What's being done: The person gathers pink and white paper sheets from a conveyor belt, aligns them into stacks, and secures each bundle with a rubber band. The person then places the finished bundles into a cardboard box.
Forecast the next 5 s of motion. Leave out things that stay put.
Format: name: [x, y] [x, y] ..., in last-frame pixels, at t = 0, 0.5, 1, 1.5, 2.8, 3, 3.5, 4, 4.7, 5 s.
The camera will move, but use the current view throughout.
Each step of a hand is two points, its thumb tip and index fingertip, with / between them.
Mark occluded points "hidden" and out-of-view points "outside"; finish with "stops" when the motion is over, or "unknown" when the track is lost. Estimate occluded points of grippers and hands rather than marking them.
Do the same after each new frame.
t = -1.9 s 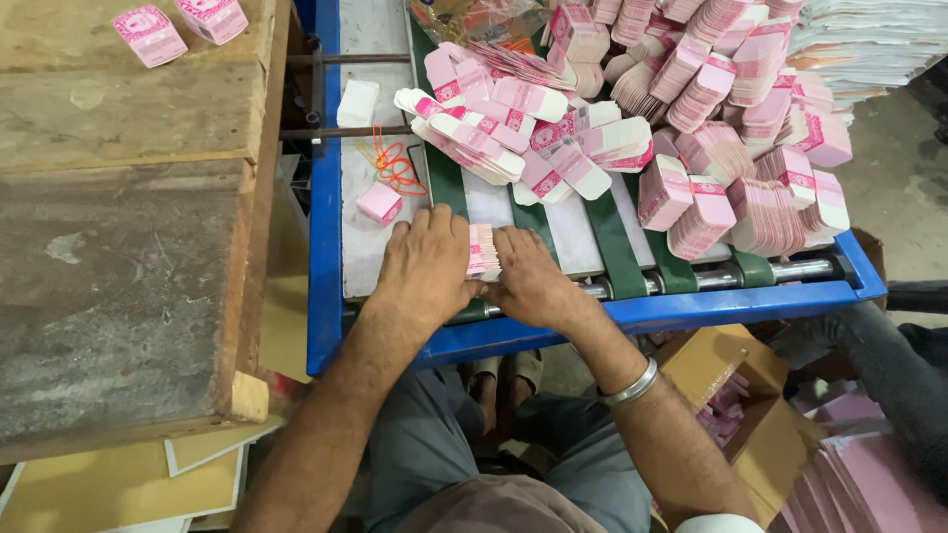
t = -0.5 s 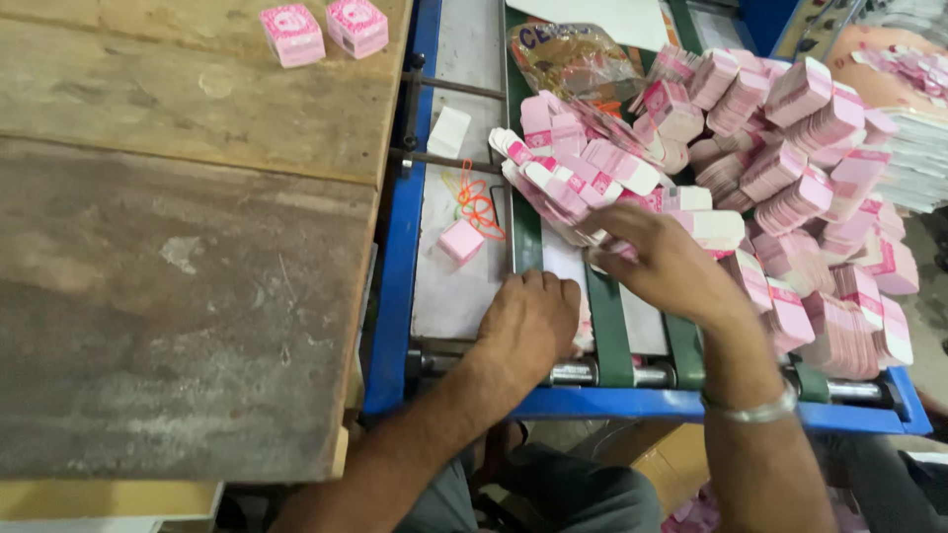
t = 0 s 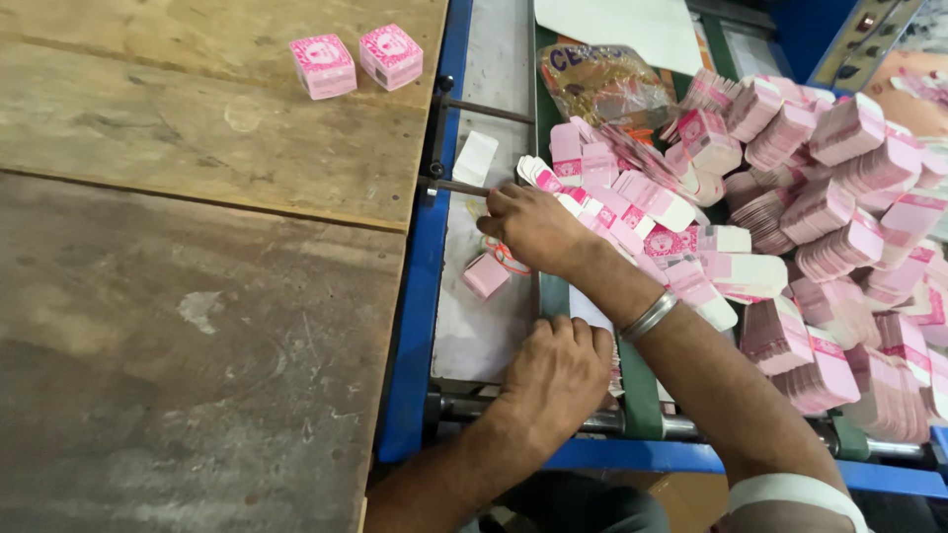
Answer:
stack of pink and white carton sheets: [613, 370] [612, 367] [604, 481] outside outside outside [618, 510] [610, 503] outside outside
yellow rubber band: hidden [520, 202] [741, 487] hidden outside outside outside outside outside outside
left hand: [604, 374]/[588, 341] [608, 399]/[584, 348] [559, 485]/[590, 429] outside outside outside/[626, 514] [616, 498]/[602, 470] [581, 481]/[597, 459] outside outside
right hand: [497, 234]/[487, 229] [542, 211]/[535, 203] [780, 509]/[777, 501] outside outside outside outside outside outside outside

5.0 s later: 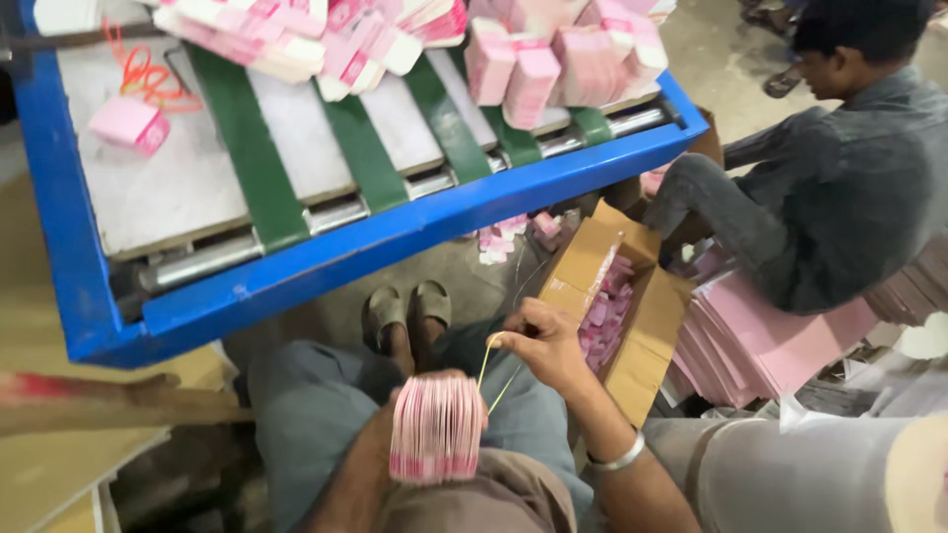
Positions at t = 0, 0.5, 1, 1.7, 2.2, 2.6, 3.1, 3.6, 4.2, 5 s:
stack of pink and white carton sheets: [437, 428] [389, 418] [424, 448] [477, 361] [468, 351] [458, 348] [451, 324] [467, 337] [457, 329] [423, 390]
yellow rubber band: [495, 378] [465, 380] [523, 391] [492, 374] [487, 361] [490, 360] [452, 372] [500, 362] [456, 376] [511, 384]
left hand: [453, 398]/[477, 392] [437, 393]/[440, 380] [478, 449]/[475, 410] [483, 369]/[457, 328] [474, 342]/[451, 328] [453, 336]/[455, 329] [433, 308]/[440, 300] [469, 333]/[454, 319] [452, 315]/[448, 307] [412, 346]/[454, 343]
right hand: [496, 341]/[515, 336] [502, 372]/[515, 380] [598, 362]/[594, 367] [503, 460]/[496, 415] [513, 404]/[505, 389] [516, 406]/[514, 400] [441, 446]/[438, 390] [539, 387]/[531, 374] [459, 413]/[445, 384] [574, 394]/[580, 393]

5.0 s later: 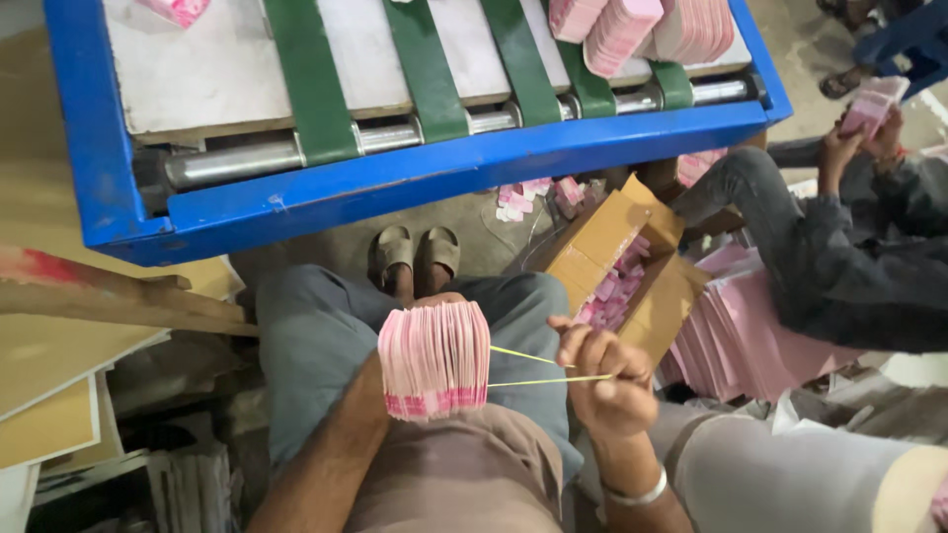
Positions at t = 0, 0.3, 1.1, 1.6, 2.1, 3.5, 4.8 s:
stack of pink and white carton sheets: [436, 358] [428, 378] [488, 415] [430, 391] [492, 383] [471, 312] [477, 343]
yellow rubber band: [536, 369] [538, 369] [533, 356] [489, 360] [528, 365] [485, 354] hidden
left hand: [431, 309]/[475, 314] [433, 346]/[474, 349] [459, 373]/[507, 372] [436, 370]/[478, 369] [497, 399]/[501, 348] [430, 285]/[451, 266] [451, 311]/[473, 308]
right hand: [606, 391]/[609, 390] [622, 369]/[620, 360] [546, 312]/[546, 308] [505, 365]/[513, 369] [556, 411]/[539, 380] [481, 401]/[479, 377] [474, 365]/[511, 305]

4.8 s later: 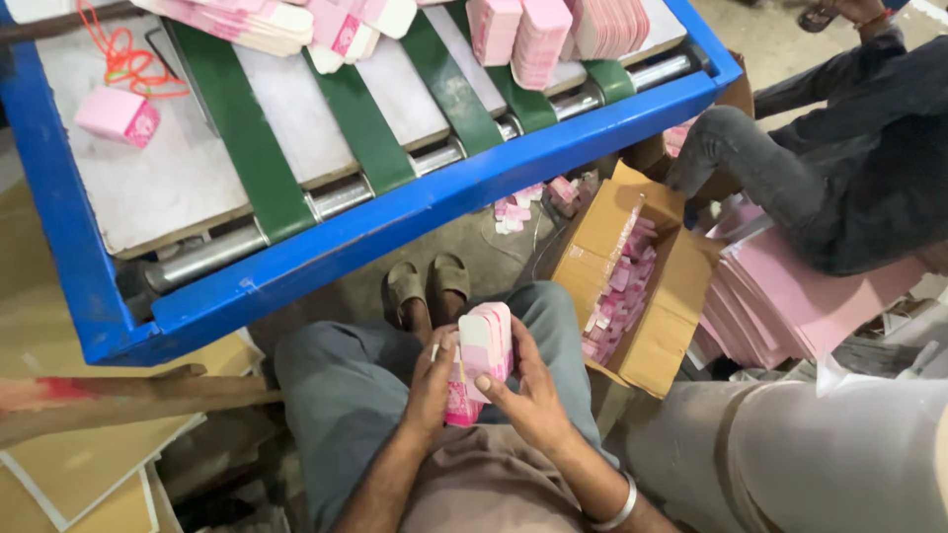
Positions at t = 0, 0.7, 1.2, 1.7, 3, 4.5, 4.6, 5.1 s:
stack of pink and white carton sheets: [478, 360] [493, 358] [500, 365] [533, 372] [553, 357] hidden hidden hidden
large bunch of pink and white carton sheets: [237, 18] [237, 18] [237, 18] [237, 18] [237, 18] [237, 18] [237, 18] [286, 39]
left hand: [447, 336]/[470, 327] [490, 357]/[478, 337] [505, 362]/[488, 345] [539, 394]/[500, 337] [532, 422]/[484, 323] [241, 99]/[235, 27] [254, 99]/[250, 32] [286, 56]/[288, 27]
right hand: [477, 381]/[504, 316] [506, 347]/[508, 320] [513, 357]/[517, 327] [557, 362]/[547, 342] [581, 350]/[560, 318] [389, 31]/outside [364, 12]/outside [358, 21]/outside

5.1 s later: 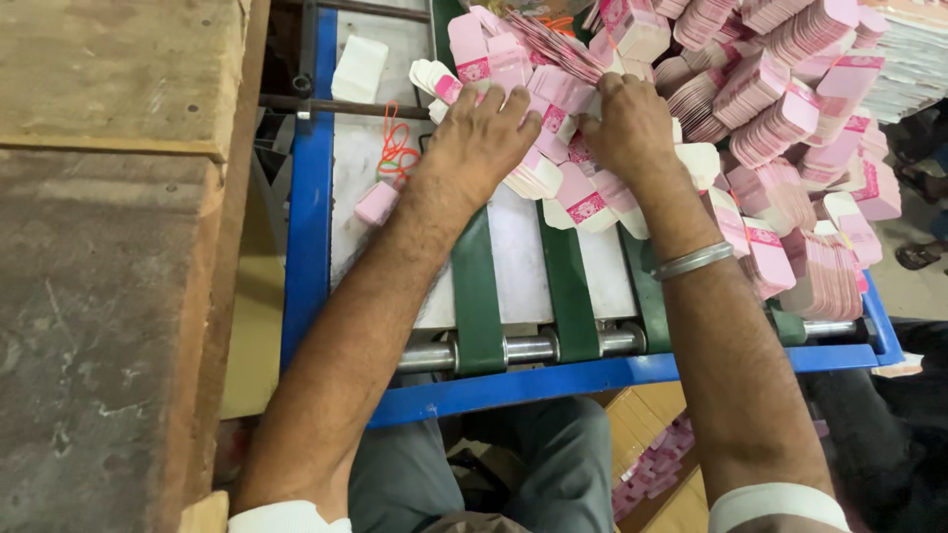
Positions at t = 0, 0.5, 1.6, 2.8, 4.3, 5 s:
large bunch of pink and white carton sheets: [533, 136] [543, 131] [537, 128] [488, 111] [488, 99] [489, 114]
left hand: [512, 137]/[528, 113] [508, 152]/[520, 137] [507, 144]/[523, 70] [424, 81]/[467, 14] [451, 110]/[460, 34] [445, 81]/[463, 56]
right hand: [581, 120]/[607, 92] [592, 109]/[604, 93] [525, 173]/[559, 122] [516, 147]/[538, 110] [505, 137]/[530, 99] [518, 157]/[528, 107]

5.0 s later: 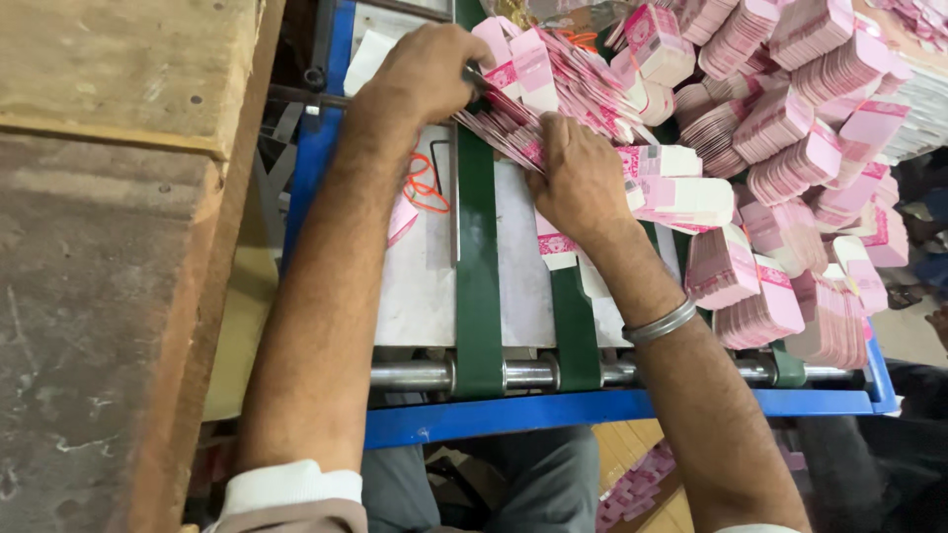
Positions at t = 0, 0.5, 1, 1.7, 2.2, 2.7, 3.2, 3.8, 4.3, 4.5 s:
large bunch of pink and white carton sheets: [511, 126] [592, 72] [806, 116] [820, 231] [602, 359] [475, 350] [475, 339] [476, 341] [477, 399] [483, 426]
small bunch of pink and white carton sheets: [515, 62] [492, 59] [531, 76] [615, 112] [526, 457] [488, 473] [497, 452] [492, 453] [507, 398] [510, 410]
left hand: [463, 84]/[485, 60] [470, 47]/[483, 40] unknown
right hand: [534, 170]/[549, 121] [602, 124]/[633, 69] [774, 174]/[813, 111] [797, 297]/[844, 236] [643, 422]/[650, 354] [527, 389]/[507, 314] [525, 379]/[526, 297] [520, 379]/[529, 312] [553, 432]/[536, 384] [563, 454]/[549, 405]

